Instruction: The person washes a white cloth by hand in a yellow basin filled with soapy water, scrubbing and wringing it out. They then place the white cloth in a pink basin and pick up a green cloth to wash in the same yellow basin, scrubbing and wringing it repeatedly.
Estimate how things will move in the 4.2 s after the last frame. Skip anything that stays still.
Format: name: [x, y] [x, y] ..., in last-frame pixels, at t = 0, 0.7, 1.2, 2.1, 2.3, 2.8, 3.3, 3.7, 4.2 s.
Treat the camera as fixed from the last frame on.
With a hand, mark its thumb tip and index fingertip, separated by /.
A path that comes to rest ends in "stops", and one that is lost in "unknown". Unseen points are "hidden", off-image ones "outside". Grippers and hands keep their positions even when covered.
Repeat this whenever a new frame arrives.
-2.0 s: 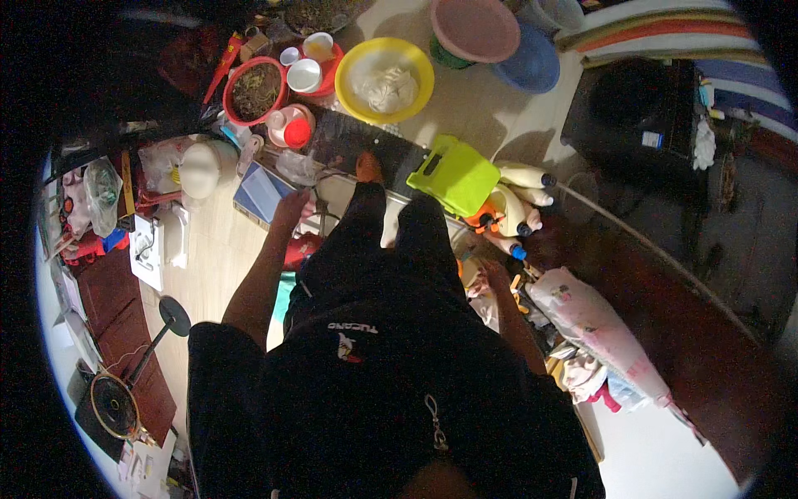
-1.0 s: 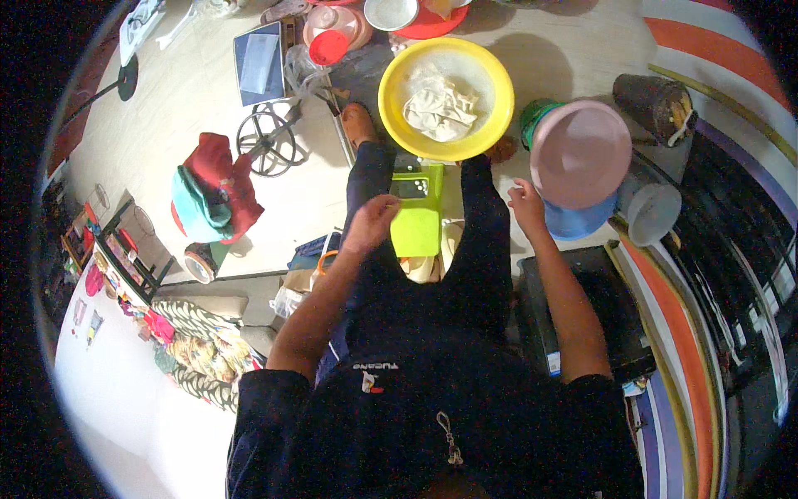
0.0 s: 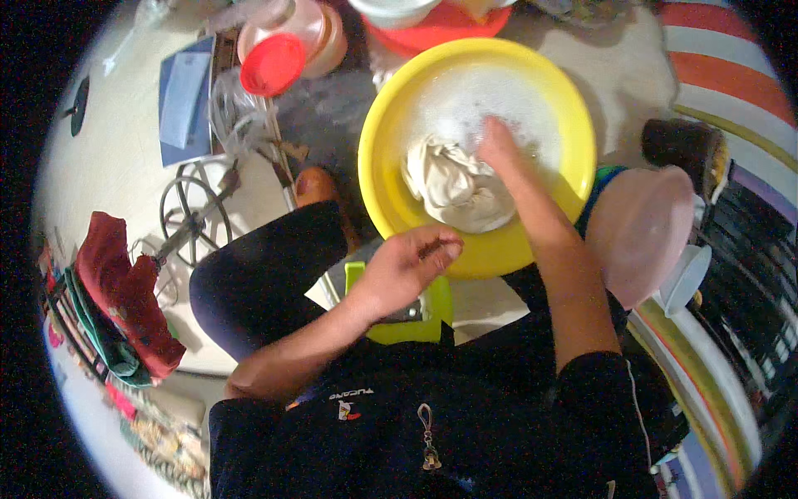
white cloth: [451, 178] [543, 260] [508, 179] [484, 143] [480, 140] [494, 130] [488, 140] [468, 142] [494, 131]
left hand: [455, 252]/[456, 250] [471, 176]/[463, 118] [447, 166]/[446, 110] [446, 171]/[445, 151] [444, 171]/[439, 164] [447, 173]/[443, 164] [453, 174]/[449, 161] [449, 179]/[443, 165] [447, 175]/[445, 150]
right hand: [461, 138]/[477, 121] [557, 157]/[565, 158] [536, 123]/[543, 109] [457, 170]/[462, 148] [453, 144]/[465, 130] [498, 111]/[488, 109] [465, 106]/[479, 99] [451, 166]/[462, 147] [492, 104]/[482, 104]

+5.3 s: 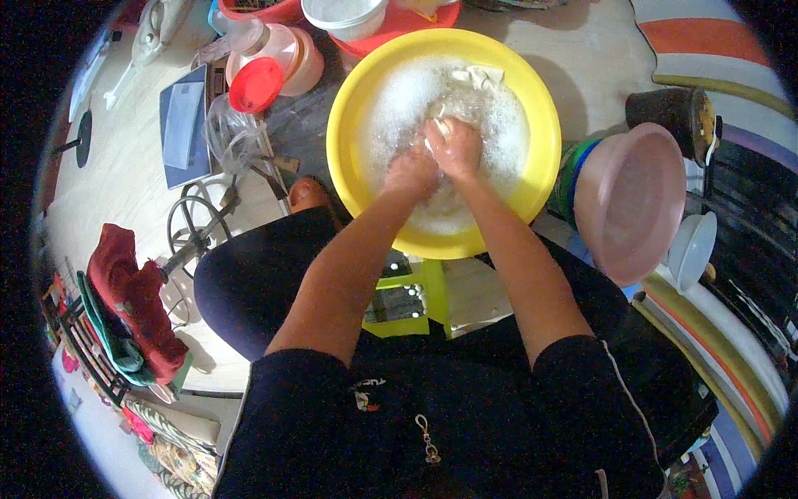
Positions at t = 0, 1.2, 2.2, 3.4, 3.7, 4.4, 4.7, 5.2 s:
white cloth: [449, 119] [457, 122] [460, 121] [458, 129] [463, 117] [464, 115] [466, 126] [452, 156]
left hand: [431, 169]/[423, 155] [430, 170]/[430, 150] [436, 166]/[435, 140] [443, 169]/[439, 155] [440, 167]/[439, 157] [441, 172]/[438, 151] [442, 155]/[431, 118] [450, 150]/[457, 124]
right hand: [426, 129]/[441, 130] [435, 155]/[433, 140] [432, 121]/[441, 115] [437, 163]/[432, 134] [438, 118]/[443, 99] [434, 119]/[441, 107] [472, 96]/[465, 94] [450, 173]/[449, 108]

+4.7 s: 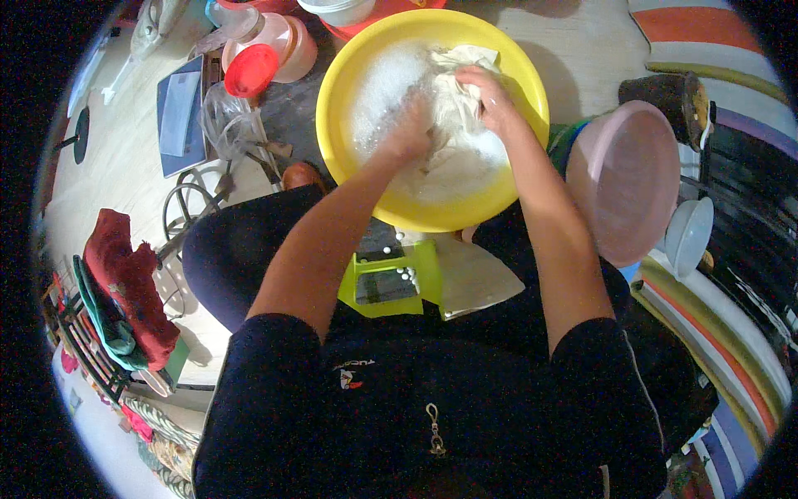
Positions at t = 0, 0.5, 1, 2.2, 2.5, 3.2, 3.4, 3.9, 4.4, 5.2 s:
white cloth: [454, 106] [439, 130] [457, 127] [471, 129] [452, 130] [455, 124] [470, 138] [449, 125] [455, 133] [451, 133]
left hand: [431, 135]/[420, 100] [436, 125]/[443, 101] [415, 69]/[435, 92] [430, 161]/[420, 144] [426, 161]/[418, 151] [417, 158]/[414, 153] [427, 160]/[422, 150] [426, 157]/[417, 144] [428, 156]/[419, 136] [422, 150]/[416, 139]
right hand: [459, 75]/[452, 75] [436, 147]/[434, 84] [489, 127]/[479, 100] [423, 93]/[442, 85] [447, 93]/[449, 95] [453, 77]/[453, 86] [424, 144]/[436, 127] [439, 84]/[448, 90] [423, 98]/[437, 93] [426, 89]/[440, 86]

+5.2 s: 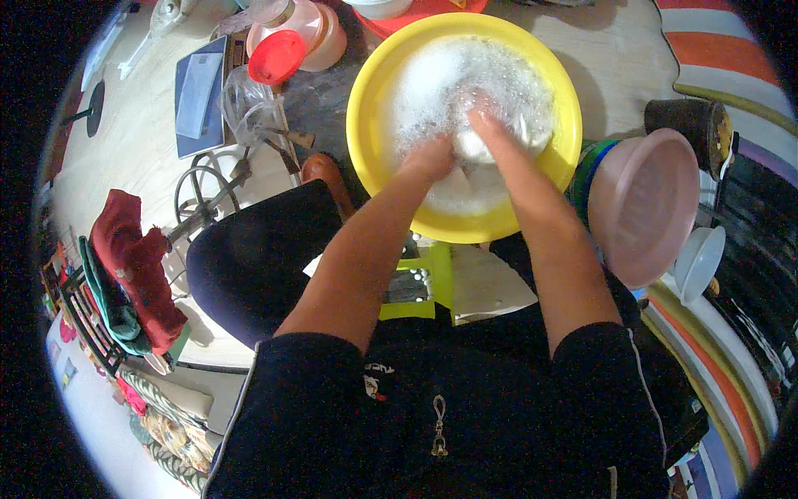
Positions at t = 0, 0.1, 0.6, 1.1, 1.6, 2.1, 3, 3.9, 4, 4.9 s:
white cloth: [475, 141] [472, 126] [497, 142] [483, 145] [483, 149] [495, 137] [485, 139] [492, 140] [471, 142] [477, 141]
left hand: [445, 156]/[439, 144] [446, 158]/[438, 145] [452, 159]/[444, 143] [445, 149]/[439, 129] [491, 137]/[500, 106] [449, 74]/[446, 86] [447, 169]/[441, 152] [450, 179]/[443, 145] [446, 182]/[441, 149] [444, 182]/[435, 167]
right hand: [453, 94]/[467, 92] [464, 82]/[474, 85] [446, 128]/[454, 117] [497, 108]/[490, 110] [492, 152]/[499, 85] [535, 107]/[539, 71] [434, 126]/[439, 108] [444, 111]/[450, 102] [453, 93]/[457, 89] [456, 100]/[456, 95]

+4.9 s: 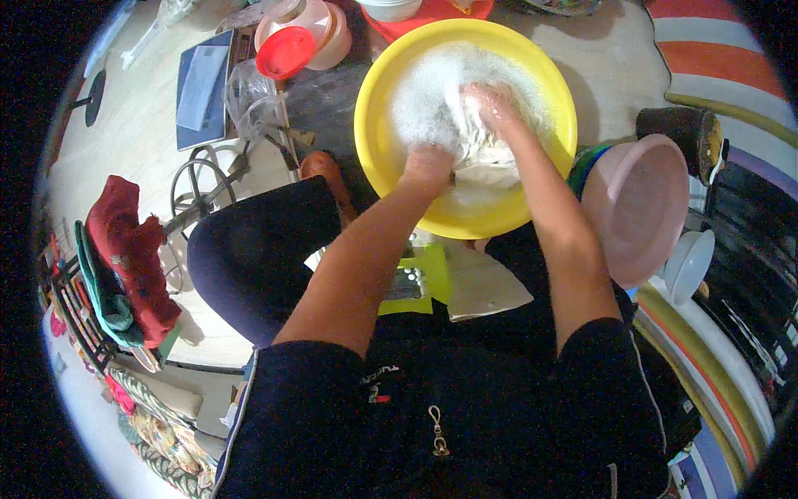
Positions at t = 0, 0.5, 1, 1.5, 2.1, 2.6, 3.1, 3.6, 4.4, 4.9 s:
white cloth: [481, 142] [493, 134] [471, 127] [491, 125] [467, 146] [491, 144] [457, 142] [455, 143] [483, 144] [485, 137]
left hand: [447, 181]/[438, 166] [445, 167]/[442, 149] [450, 161]/[446, 141] [450, 115]/[490, 140] [473, 166]/[475, 151] [453, 174]/[461, 139] [473, 196]/[460, 162] [459, 170]/[457, 154] [462, 164]/[457, 139] [455, 172]/[454, 165]
right hand: [464, 102]/[463, 96] [443, 122]/[453, 116] [474, 139]/[478, 94] [516, 168]/[543, 112] [531, 135]/[510, 135] [521, 96]/[520, 83] [458, 102]/[484, 82] [443, 153]/[467, 135] [445, 141]/[448, 126] [486, 97]/[483, 79]

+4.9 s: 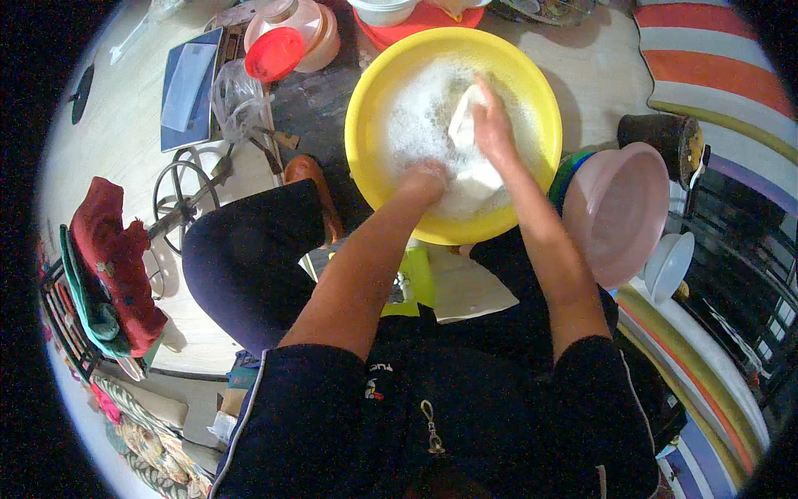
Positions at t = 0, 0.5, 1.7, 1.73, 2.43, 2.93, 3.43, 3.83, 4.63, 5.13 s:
white cloth: [469, 143] [467, 163] [471, 146] [473, 150] [478, 153] [474, 125] [452, 126] [493, 150] [531, 205] [496, 155]
left hand: [438, 177]/[437, 170] [448, 174]/[444, 162] [442, 183]/[438, 167] [443, 184]/[439, 168] [439, 181]/[441, 168] [442, 168]/[442, 131] [464, 167]/[453, 157] [498, 116]/[505, 123] [598, 166]/[623, 101] [522, 137]/[525, 101]
right hand: [473, 105]/[470, 87] [456, 116]/[462, 105] [438, 144]/[452, 123] [438, 144]/[453, 123] [430, 147]/[434, 123] [467, 79]/[469, 78] [471, 154]/[482, 129] [501, 188]/[543, 140] [607, 190]/[651, 72] [526, 155]/[547, 94]

